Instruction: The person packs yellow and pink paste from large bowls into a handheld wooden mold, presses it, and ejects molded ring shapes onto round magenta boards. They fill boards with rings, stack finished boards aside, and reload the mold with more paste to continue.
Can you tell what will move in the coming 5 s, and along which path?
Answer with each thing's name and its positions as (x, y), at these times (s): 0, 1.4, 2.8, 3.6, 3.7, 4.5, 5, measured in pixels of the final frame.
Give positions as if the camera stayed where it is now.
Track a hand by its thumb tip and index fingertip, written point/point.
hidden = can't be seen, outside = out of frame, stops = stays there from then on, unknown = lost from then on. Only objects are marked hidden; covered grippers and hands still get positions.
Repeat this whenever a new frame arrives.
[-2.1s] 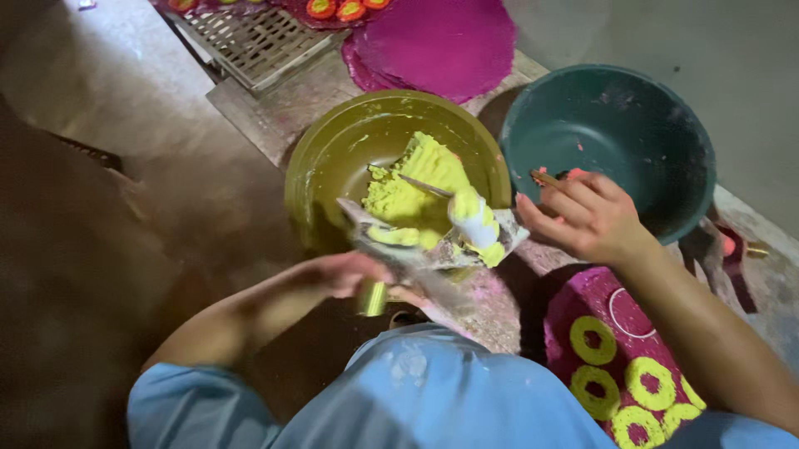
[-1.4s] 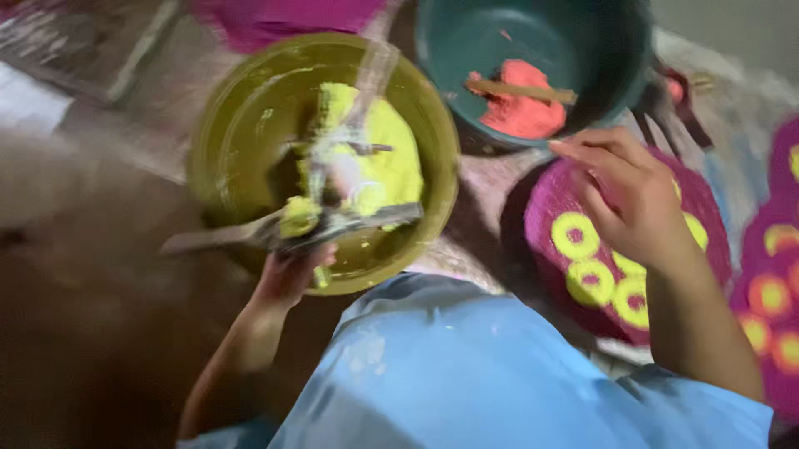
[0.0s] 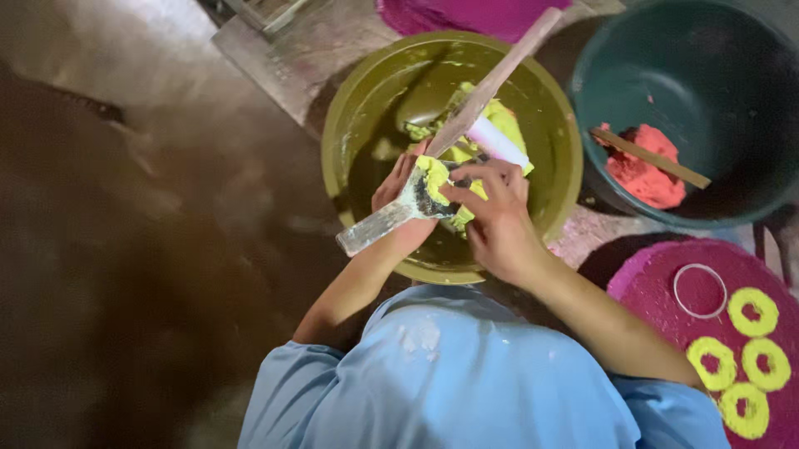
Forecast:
grey dough press with brass nozzle (yellow paste): (437, 175) (353, 136) (417, 65) (416, 115) (436, 116) (404, 56) (379, 33)
grey dough knife: hidden (498, 120) (465, 122) (488, 122) (474, 118) (482, 132) (485, 123)
left hand: (444, 188)/(433, 140) (370, 146)/(344, 116) (419, 93)/(365, 21) (421, 139)/(409, 87) (440, 133)/(435, 80) (424, 81)/(392, 17) (406, 58)/(392, 23)
right hand: (485, 223)/(451, 187) (509, 121)/(493, 119) (486, 144)/(477, 110) (569, 127)/(556, 110) (524, 136)/(508, 107) (499, 144)/(483, 105) (518, 153)/(503, 121)

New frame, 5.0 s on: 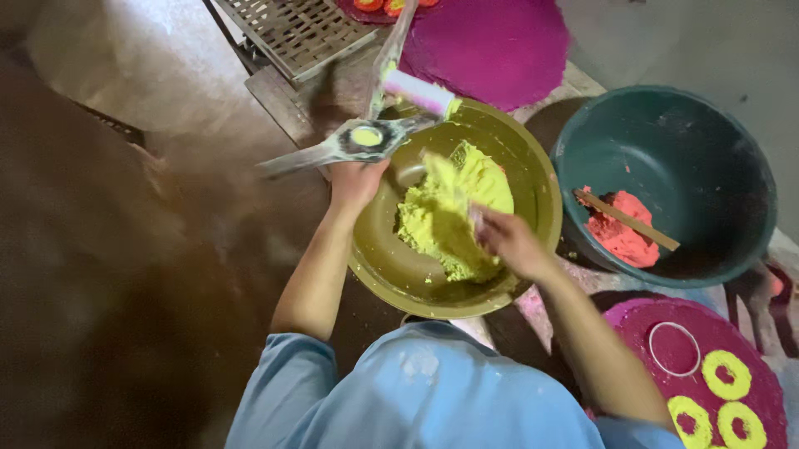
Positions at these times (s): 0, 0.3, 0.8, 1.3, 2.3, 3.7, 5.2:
grey dough press with brass nozzle (yellow paste): (372, 127) (543, 260) (660, 442) outside outside (787, 397) outside
grey dough knife: (459, 200) (498, 168) stops
round magenta board with yellow rings: (693, 380) (693, 380) (693, 380) (693, 380) (693, 380) (693, 380) (726, 421)
left hand: (393, 147)/(383, 121) (500, 298)/(528, 288) (614, 433)/(629, 407) (683, 418)/(715, 395) (703, 320)/(767, 336) (716, 274)/(732, 286) (746, 350)/(781, 301)
right hand: (482, 229)/(472, 201) (654, 246)/(631, 178) outside outside outside outside outside

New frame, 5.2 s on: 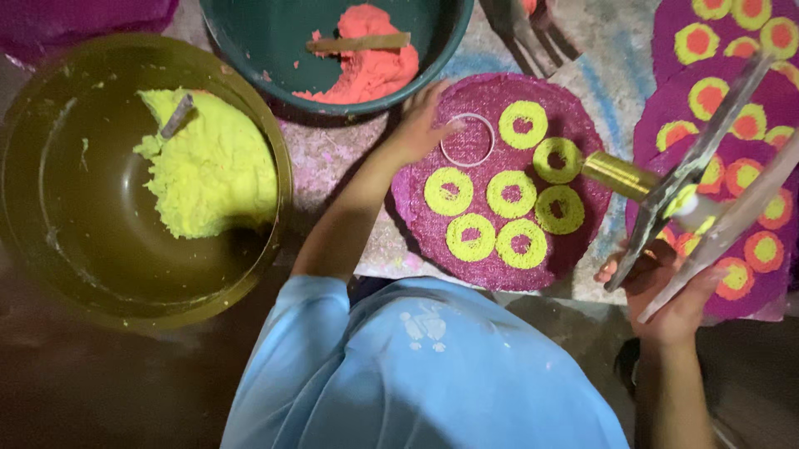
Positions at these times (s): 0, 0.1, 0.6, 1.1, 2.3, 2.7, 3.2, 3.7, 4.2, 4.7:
grey dough press with brass nozzle (yellow paste): (684, 206) (685, 209) (535, 190) (471, 169) (518, 170) (669, 83) (640, 10) (624, 53) stops
brown wooden dough press (pink paste): (531, 25) (531, 25) (531, 25) (531, 25) (531, 25) (531, 25) (531, 25) (531, 25) (621, 30) (520, 158)
thin white guide ring: (467, 140) (467, 140) (467, 140) (467, 140) (467, 140) (460, 184) (357, 215) (356, 221) stops
left hand: (472, 121)/(461, 61) (441, 120)/(439, 72) (408, 181)/(396, 137) (357, 100)/(392, 111) (428, 121)/(449, 115) (459, 217)/(454, 143) (375, 239)/(334, 186) (372, 239)/(329, 181) (429, 168)/(417, 113) (409, 64)/(449, 78)
right hand: (728, 278)/(639, 245) (729, 278)/(635, 248) (575, 220)/(549, 254) (523, 184)/(535, 228) (580, 197)/(580, 222) (661, 129)/(658, 155) (606, 41)/(658, 31) (530, 5)/outside (616, 114)/(589, 91) (578, 190)/(562, 231)

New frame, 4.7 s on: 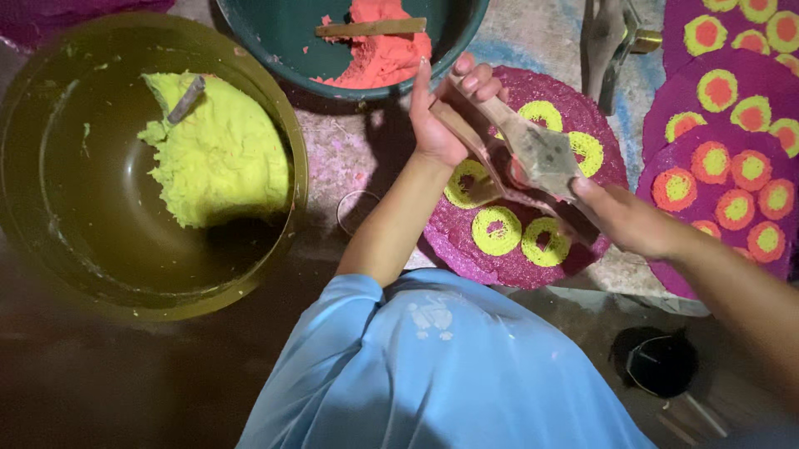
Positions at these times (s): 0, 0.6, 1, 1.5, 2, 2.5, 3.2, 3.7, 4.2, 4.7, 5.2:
brown wooden dough press (pink paste): (527, 152) (501, 153) (550, 211) (553, 208) (609, 230) (618, 211) (603, 156) (553, 85) (529, 81) (357, 241) (189, 349)
left hand: (421, 59)/(459, 73) (406, 55)/(441, 79) (468, 114)/(490, 130) (479, 104)/(506, 129) (541, 123)/(557, 150) (564, 97)/(578, 124) (527, 48)/(549, 77) outside outside (365, 206)/(359, 211) (230, 305)/(229, 293)
right hand: (579, 184)/(561, 224) (542, 183)/(536, 210) (595, 243)/(581, 276) (582, 241)/(564, 253) (633, 269)/(617, 282) (638, 247)/(611, 256) (623, 189)/(614, 202) (580, 115)/(571, 126) (550, 108)/(547, 122) (467, 274)/(465, 164) (315, 325)/(351, 274)

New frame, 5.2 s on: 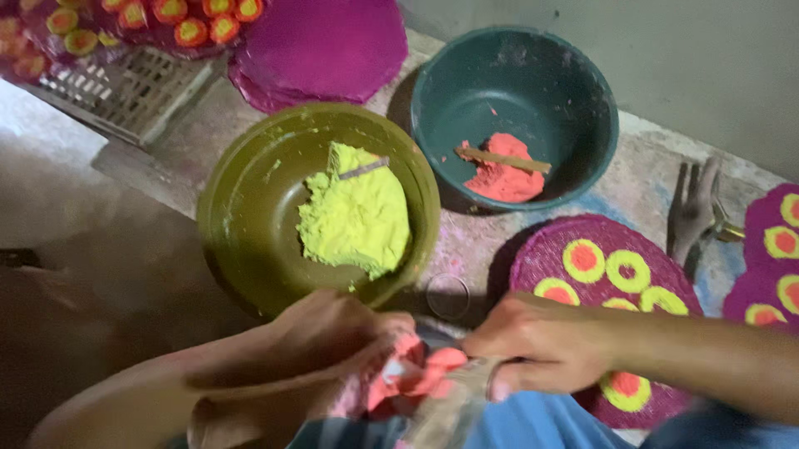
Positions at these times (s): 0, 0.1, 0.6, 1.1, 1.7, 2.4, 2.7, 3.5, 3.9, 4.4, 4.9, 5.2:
brown wooden dough press (pink paste): (399, 380) (398, 326) (440, 130) (410, 142) (418, 115) (433, 125) (447, 138) (449, 122) (439, 122) (445, 181) (404, 130) (414, 146)
wooden spatula stick: (503, 160) (503, 160) (503, 160) (530, 145) (506, 110) (528, 159) (540, 151) (511, 135) (533, 122) (480, 156) (437, 184) (460, 164)
left hand: (399, 357)/(394, 346) (356, 312)/(360, 305) (419, 172)/(429, 175) (388, 179)/(395, 180) (411, 157)/(422, 154) (430, 170)/(431, 136) (446, 160)/(439, 96) (462, 150)/(457, 114) (462, 138)/(444, 92) (454, 187)/(476, 169) (414, 149)/(368, 87) (419, 170)/(389, 112)
right hand: (498, 398)/(511, 367) (508, 362)/(519, 333) (532, 68)/(559, 20) (547, 150)/(539, 150) (533, 135)/(529, 106) (555, 167)/(528, 164) (566, 169)/(539, 164) (539, 162)/(532, 125) (550, 151)/(555, 120) (472, 211)/(467, 194) (462, 227)/(455, 187) (480, 211)/(469, 188)

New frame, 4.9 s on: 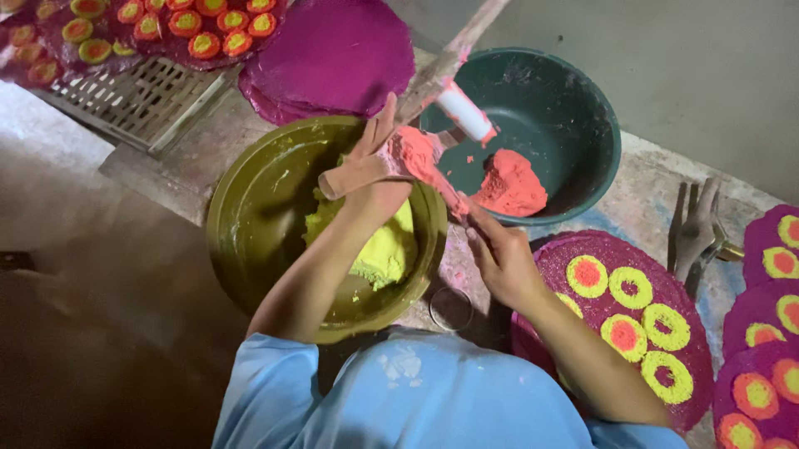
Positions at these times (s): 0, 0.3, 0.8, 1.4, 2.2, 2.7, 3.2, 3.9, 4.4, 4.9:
brown wooden dough press (pink paste): (418, 140) (427, 156) (444, 189) (299, 155) (566, 352) (578, 365) outside (668, 395) (651, 392) (638, 379)
wooden spatula stick: (447, 193) (470, 175) (484, 219) (521, 177) (512, 205) (512, 205) (512, 205) (512, 205) hidden hidden
round magenta board with yellow rings: (612, 331) (612, 331) (612, 331) (612, 331) (612, 331) (612, 331) (607, 348) (608, 334) stops
left hand: (427, 159)/(385, 97) (431, 179)/(404, 122) (433, 204)/(408, 146) (326, 190)/(327, 183) (546, 346)/(543, 342) (551, 310)/(567, 321) (517, 362)/(503, 314) (584, 303)/(586, 274) (585, 293)/(609, 296) (588, 289)/(609, 295)
right hand: (473, 235)/(466, 196) (490, 221)/(479, 198) (508, 228)/(503, 223) (567, 200)/(564, 197) (643, 390)/(684, 332) (623, 446)/(646, 336) outside/(774, 423) outside/(660, 435) (707, 440)/outside (676, 431)/outside

